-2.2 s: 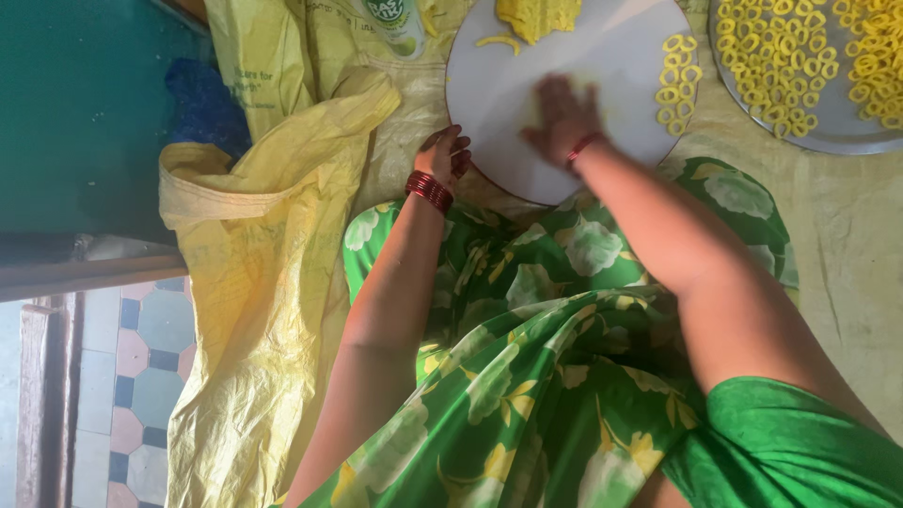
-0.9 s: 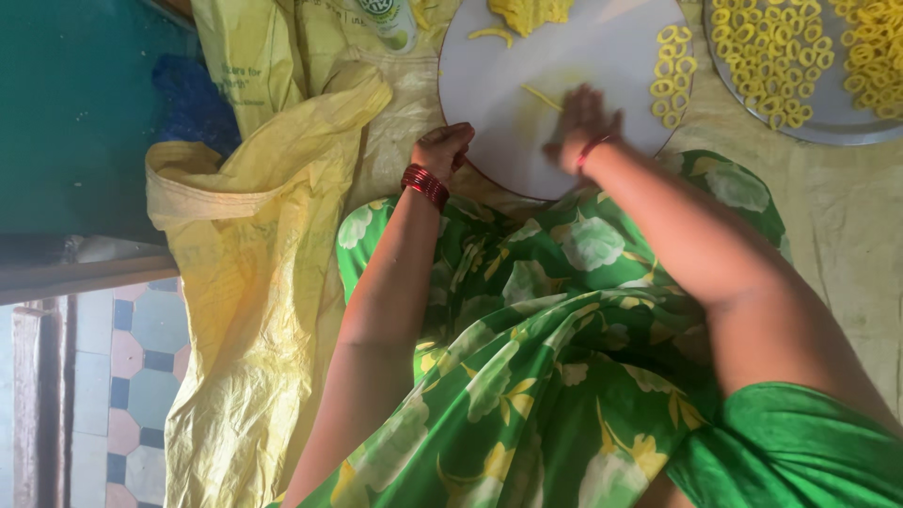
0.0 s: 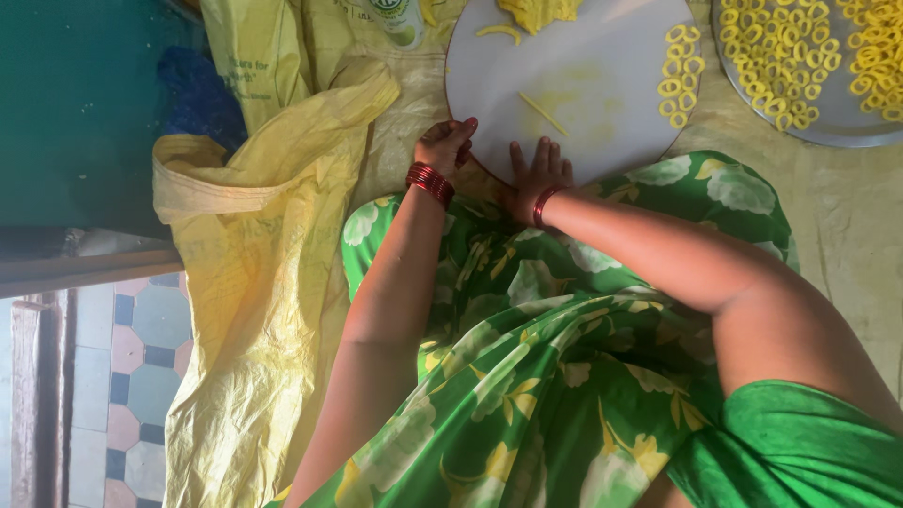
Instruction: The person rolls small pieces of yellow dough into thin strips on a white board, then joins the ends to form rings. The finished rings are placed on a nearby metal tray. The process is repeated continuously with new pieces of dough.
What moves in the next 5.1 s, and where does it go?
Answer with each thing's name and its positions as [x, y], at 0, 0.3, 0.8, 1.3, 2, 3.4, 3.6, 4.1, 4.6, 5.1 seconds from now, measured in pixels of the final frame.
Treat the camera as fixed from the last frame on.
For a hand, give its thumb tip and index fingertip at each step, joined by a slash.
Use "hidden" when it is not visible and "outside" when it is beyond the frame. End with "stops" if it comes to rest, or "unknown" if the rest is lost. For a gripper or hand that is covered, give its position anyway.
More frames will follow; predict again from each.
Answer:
long yellow dough strip shaped into a ring: [542, 113] [543, 89] [544, 115] [541, 102] [540, 112] [524, 104] hidden hidden hidden [520, 137]
left hand: [472, 122]/[462, 129] [469, 117]/[466, 123] [463, 117]/[468, 123] [462, 116]/[466, 120] [470, 123]/[471, 122] [468, 124]/[470, 120] [469, 126]/[471, 120] [471, 123]/[472, 119] [469, 127]/[471, 121] [486, 134]/[484, 133]
right hand: [495, 193]/[517, 142] [523, 139]/[556, 88] [490, 201]/[510, 146] [507, 164]/[532, 112] [505, 178]/[530, 128] [492, 162]/[511, 110] [504, 143]/[520, 87] [488, 166]/[501, 113] [493, 169]/[495, 148] [533, 150]/[543, 139]

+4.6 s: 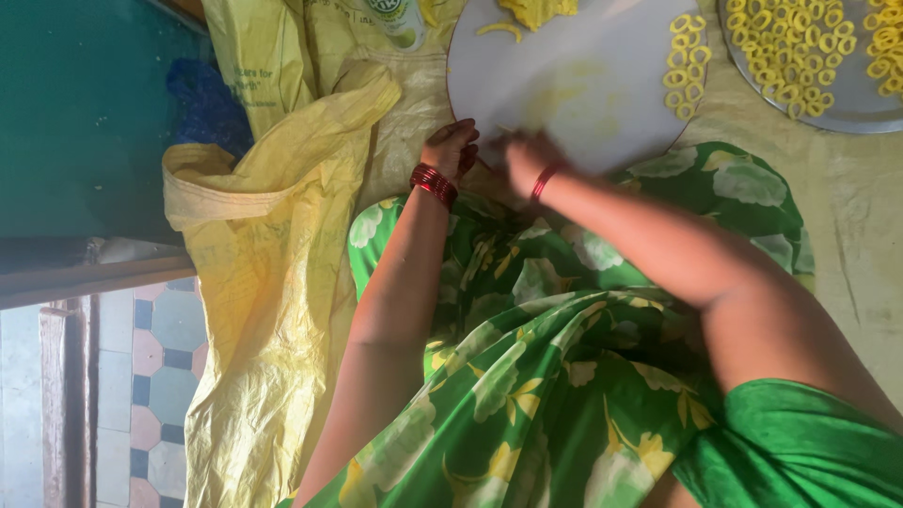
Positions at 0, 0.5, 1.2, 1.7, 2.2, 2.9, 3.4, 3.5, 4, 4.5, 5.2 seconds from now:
long yellow dough strip shaped into a ring: hidden [520, 137] [520, 136] [516, 113] [511, 115] [507, 122] [509, 127] stops
left hand: [470, 129]/[471, 123] [487, 134]/[484, 134] [502, 134]/[501, 122] [499, 139]/[504, 122] [502, 137]/[498, 115] [498, 125]/[496, 109] [504, 131]/[503, 120] [504, 132]/[504, 120] [504, 133]/[505, 124] [505, 133]/[502, 125] [495, 123]/[505, 129]
right hand: [494, 169]/[496, 149] [534, 149]/[543, 138] [517, 126]/[516, 130] [525, 107]/[529, 98] [525, 113]/[526, 105] [516, 128]/[514, 118] [518, 136]/[511, 125] [518, 134]/[511, 125] [522, 127]/[513, 110] [527, 126]/[521, 100] [525, 129]/[522, 98]

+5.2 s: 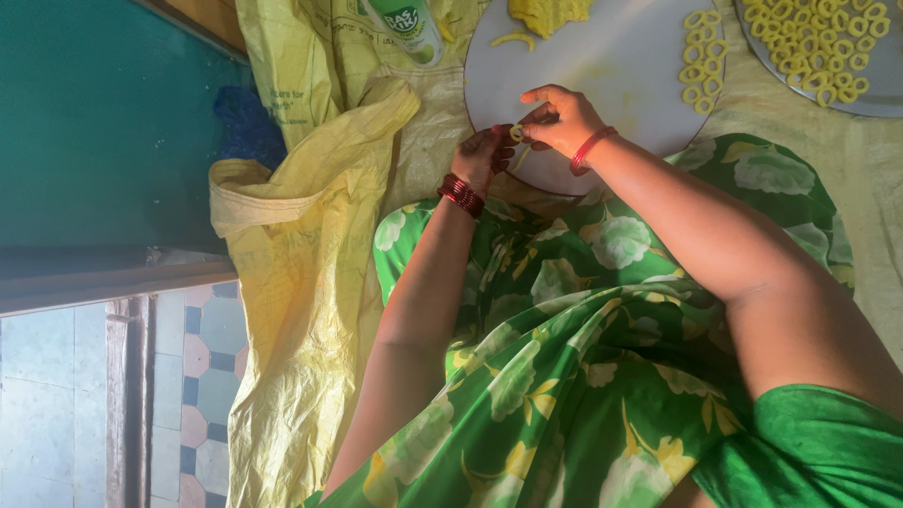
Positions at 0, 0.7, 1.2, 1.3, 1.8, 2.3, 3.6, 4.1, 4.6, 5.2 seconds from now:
long yellow dough strip shaped into a ring: [516, 133] [517, 134] [523, 130] [528, 129] [711, 75] [688, 83] hidden hidden hidden hidden
short yellow dough strip shaped into a ring: [521, 159] [521, 159] [521, 159] [521, 159] [521, 159] [521, 159] hidden [508, 150] stops
left hand: [497, 127]/[508, 131] [500, 130]/[509, 137] [492, 130]/[498, 128] [488, 134]/[492, 131] [483, 138]/[485, 132] [487, 138]/[492, 136] [486, 140]/[491, 137] [496, 136]/[505, 134] [487, 131]/[492, 132] [486, 129]/[495, 127]
right hand: [526, 131]/[522, 101] [525, 128]/[518, 102] [532, 131]/[525, 100] [536, 130]/[531, 101] [697, 91]/[699, 66] [692, 110]/[688, 94] [523, 163]/[523, 163] [524, 143]/[513, 140] [512, 162]/[499, 143] [512, 157]/[503, 149]

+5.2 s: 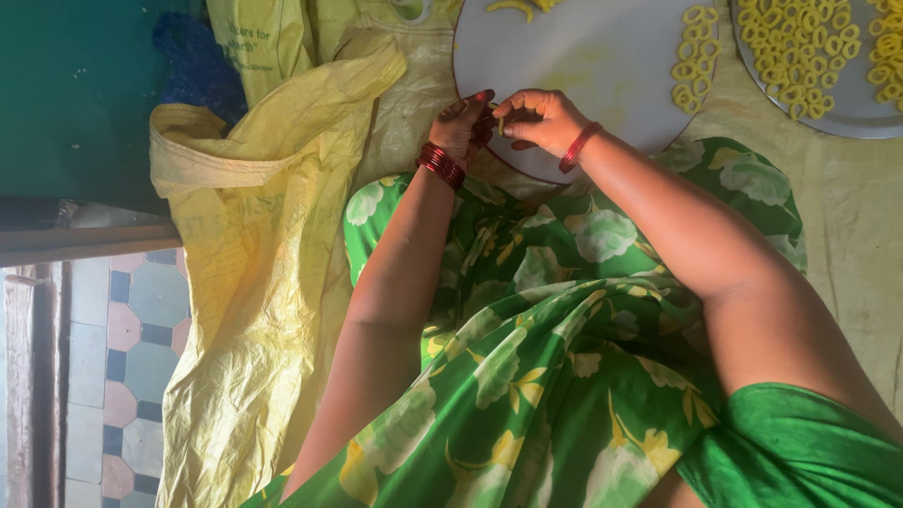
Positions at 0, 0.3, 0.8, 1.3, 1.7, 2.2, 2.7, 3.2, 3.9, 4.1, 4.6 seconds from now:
short yellow dough strip shaped into a ring: [501, 121] [504, 116] [505, 97] [508, 101] [510, 105] [509, 110] stops
left hand: [482, 95]/[490, 95] [482, 95]/[491, 94] [486, 95]/[492, 87] [489, 98]/[495, 90] [492, 99]/[498, 98] [498, 104]/[501, 106] [496, 105]/[499, 111] [498, 106]/[503, 116] [503, 113]/[507, 117] [495, 107]/[503, 114] [503, 117]/[503, 106]
right hand: [508, 128]/[499, 118] [513, 124]/[504, 107] [518, 101]/[517, 97] [522, 96]/[524, 90] [518, 102]/[519, 97] [514, 106]/[515, 100] [517, 105]/[512, 96] [518, 107]/[516, 86] [521, 109]/[514, 88] stops

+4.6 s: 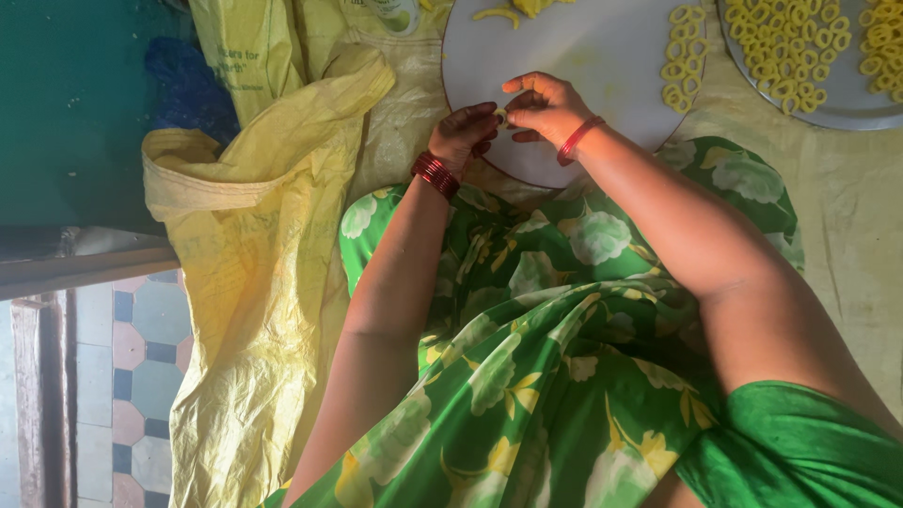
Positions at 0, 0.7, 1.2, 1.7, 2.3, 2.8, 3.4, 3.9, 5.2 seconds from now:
short yellow dough strip shaped into a ring: [501, 116] [511, 112] [741, 53] [704, 47] hidden hidden hidden hidden hidden
left hand: [493, 119]/[493, 108] [485, 113]/[486, 110] [484, 117]/[487, 117] [482, 121]/[485, 119] [481, 120]/[483, 118] [499, 59]/[501, 51] [492, 81]/[481, 85] [477, 56]/[492, 64] [490, 52]/[501, 73]
right hand: [512, 117]/[508, 92] [520, 116]/[515, 92] [744, 42]/[769, 19] [719, 49]/[719, 37] [557, 150]/[589, 70] [542, 150]/[573, 63] [543, 149]/[574, 66] [547, 149]/[580, 66] [599, 39]/[579, 10]

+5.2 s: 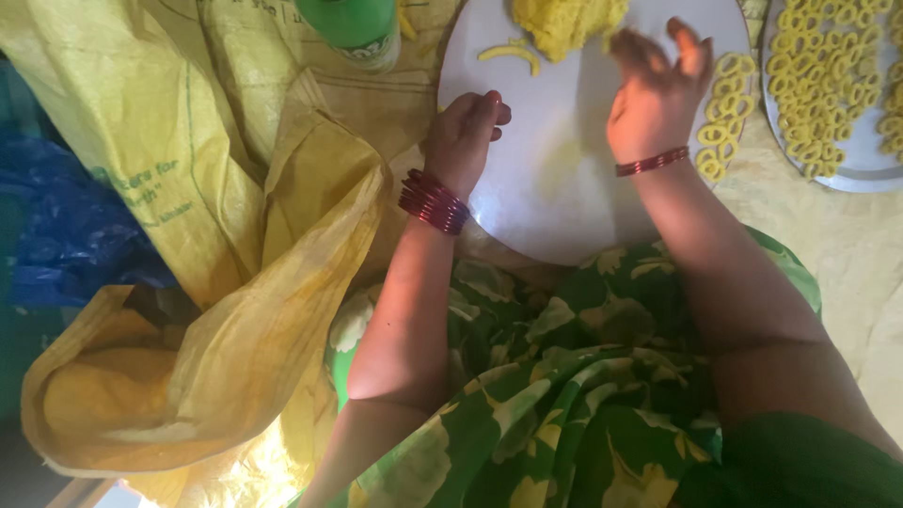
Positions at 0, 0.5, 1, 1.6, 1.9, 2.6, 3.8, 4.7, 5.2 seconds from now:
small lump of yellow dough: hidden hidden [611, 175] [582, 174] [583, 177] [568, 169] [692, 104] [659, 124] [642, 135]
right hand: [635, 87]/[616, 44] [602, 77]/[580, 45] [657, 206]/[635, 174] [602, 226]/[593, 177] [607, 176]/[616, 169] [532, 248]/[547, 188] [598, 176]/[643, 111] [569, 175]/[601, 116] [615, 143]/[687, 81]

